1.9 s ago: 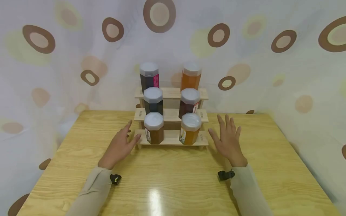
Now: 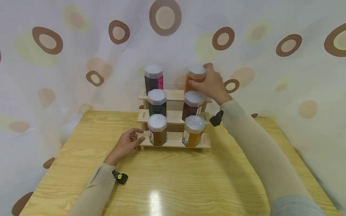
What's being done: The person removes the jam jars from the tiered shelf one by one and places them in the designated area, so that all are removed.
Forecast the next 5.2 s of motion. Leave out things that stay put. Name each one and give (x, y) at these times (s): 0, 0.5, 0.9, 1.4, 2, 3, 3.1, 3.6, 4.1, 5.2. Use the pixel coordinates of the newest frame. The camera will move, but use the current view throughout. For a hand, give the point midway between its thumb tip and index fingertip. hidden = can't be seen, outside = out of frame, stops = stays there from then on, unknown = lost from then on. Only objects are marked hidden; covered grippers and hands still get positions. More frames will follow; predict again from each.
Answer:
orange jam jar: (196, 80) (212, 80) (226, 81) (239, 90) (245, 103) (243, 116) (243, 116) (242, 117) (242, 115) (236, 116)
right hand: (200, 76) (217, 72) (231, 74) (244, 83) (250, 96) (248, 108) (248, 109) (247, 110) (247, 109) (244, 91)

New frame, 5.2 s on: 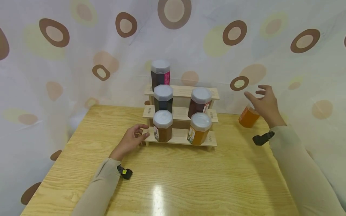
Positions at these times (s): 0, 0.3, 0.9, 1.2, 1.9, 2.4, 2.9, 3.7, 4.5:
dark jam jar with pink label: (161, 75) (161, 75) (161, 75) (161, 75) (161, 75) (161, 75) (161, 75) (160, 74) (172, 68)
right hand: (253, 89) (243, 86) (228, 79) (218, 76) (197, 71) (183, 69) (171, 70) (165, 71) (177, 61)

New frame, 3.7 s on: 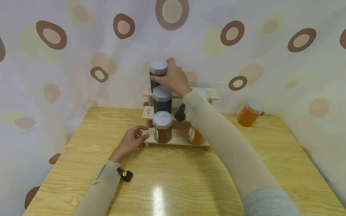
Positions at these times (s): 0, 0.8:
dark jam jar with pink label: (159, 75) (170, 68)
right hand: (163, 72) (175, 62)

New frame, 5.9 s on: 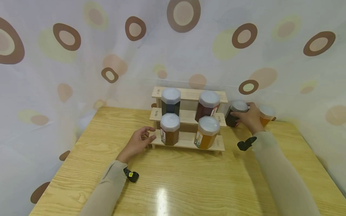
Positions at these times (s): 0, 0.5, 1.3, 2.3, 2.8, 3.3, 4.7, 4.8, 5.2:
dark red jam jar: (208, 106) (208, 106) (208, 106) (208, 106) (207, 106) (207, 105) (241, 97) (246, 97) (261, 100)
right hand: (239, 108) (243, 105) (237, 94) (214, 102) (209, 102) (210, 101) (245, 89) (250, 90) (266, 92)

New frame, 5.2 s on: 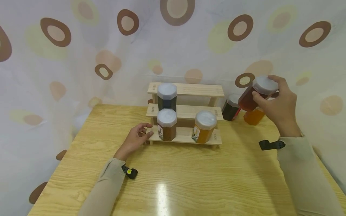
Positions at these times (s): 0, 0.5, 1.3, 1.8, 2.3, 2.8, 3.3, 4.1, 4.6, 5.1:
dark red jam jar: (258, 94) (263, 105) (267, 119) (265, 125) (264, 127) stops
right hand: (262, 86) (267, 96) (270, 111) (269, 117) (267, 119) (270, 116) (267, 109) (223, 96) (196, 93) (179, 93)

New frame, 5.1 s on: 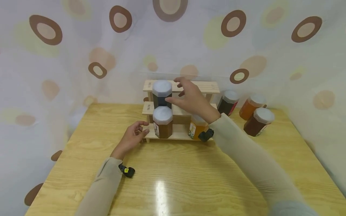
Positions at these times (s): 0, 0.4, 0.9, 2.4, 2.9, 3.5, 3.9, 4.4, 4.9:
dark green jam jar: (162, 96) (162, 96) (162, 96) (189, 86) (206, 88) (223, 90) (235, 96) (237, 105) (234, 113)
right hand: (174, 90) (166, 90) (162, 90) (190, 78) (208, 79) (224, 80) (236, 87) (239, 97) (234, 106)

